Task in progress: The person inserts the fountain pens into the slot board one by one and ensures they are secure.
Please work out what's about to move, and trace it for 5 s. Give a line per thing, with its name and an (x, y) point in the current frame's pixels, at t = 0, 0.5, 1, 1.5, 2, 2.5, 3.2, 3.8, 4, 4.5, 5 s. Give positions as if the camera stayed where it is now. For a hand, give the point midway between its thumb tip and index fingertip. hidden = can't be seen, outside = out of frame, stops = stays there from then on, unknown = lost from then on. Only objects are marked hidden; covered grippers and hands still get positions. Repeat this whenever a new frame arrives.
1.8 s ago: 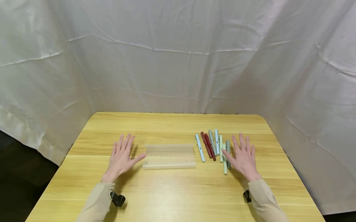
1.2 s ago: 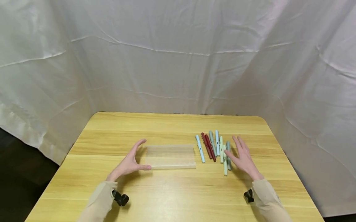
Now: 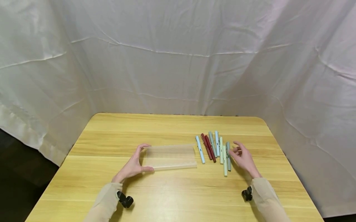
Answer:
grey-green fountain pen: (229, 157) (229, 157) (229, 157) (229, 157) (228, 157) (229, 157) (230, 157) (231, 156) (230, 156) (227, 153) (222, 152)
right hand: (232, 146) (231, 145) (230, 144) (228, 145) (228, 145) (229, 146) (228, 147) (229, 146) (229, 145) (227, 141) (222, 140)

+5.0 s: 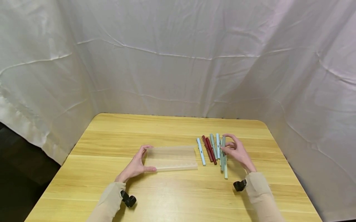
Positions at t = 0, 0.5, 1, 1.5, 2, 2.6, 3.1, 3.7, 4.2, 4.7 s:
grey-green fountain pen: (223, 154) (215, 153) (208, 150) (202, 148) (199, 148) (196, 151) stops
right hand: (223, 142) (215, 140) (210, 139) (205, 138) (202, 138) (197, 142) (195, 142) stops

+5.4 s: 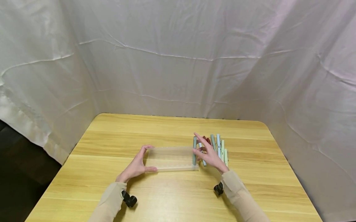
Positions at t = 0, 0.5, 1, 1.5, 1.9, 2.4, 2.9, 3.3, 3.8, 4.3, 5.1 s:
pale green fountain pen: (226, 158) (226, 158) (226, 158) (226, 158) (226, 158) (226, 158) (226, 158) (228, 169) (227, 169) stops
right hand: (194, 141) (197, 143) (207, 146) (218, 147) (224, 149) (227, 149) (229, 150) (227, 153) stops

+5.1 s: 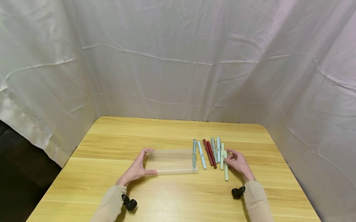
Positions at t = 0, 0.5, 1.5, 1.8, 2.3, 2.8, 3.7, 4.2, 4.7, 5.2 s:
pale green fountain pen: (226, 166) (226, 166) (227, 167) (228, 166) (227, 164) (225, 163) (220, 159) (217, 156) (213, 154) (209, 153)
right hand: (226, 154) (226, 155) (226, 155) (227, 154) (227, 151) (225, 151) (221, 149) (219, 148) (215, 147) (210, 145)

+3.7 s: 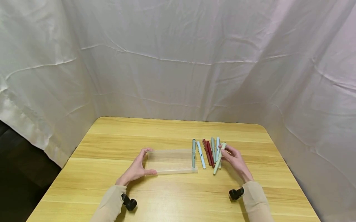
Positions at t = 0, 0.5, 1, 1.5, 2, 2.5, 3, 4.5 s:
pale green fountain pen: (219, 158) (216, 156) (212, 154) (208, 152) (203, 151) (199, 151) (196, 151) (191, 155)
right hand: (220, 148) (218, 148) (214, 147) (209, 145) (205, 144) (201, 143) (199, 143) (191, 148)

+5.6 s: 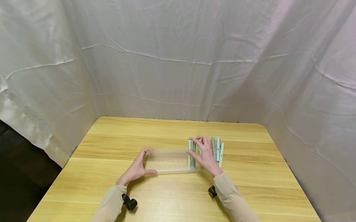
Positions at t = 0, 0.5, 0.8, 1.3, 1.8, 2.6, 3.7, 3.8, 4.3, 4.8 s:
right hand: (188, 145) (188, 145) (188, 145) (192, 143) (212, 141) (221, 145) (223, 150) stops

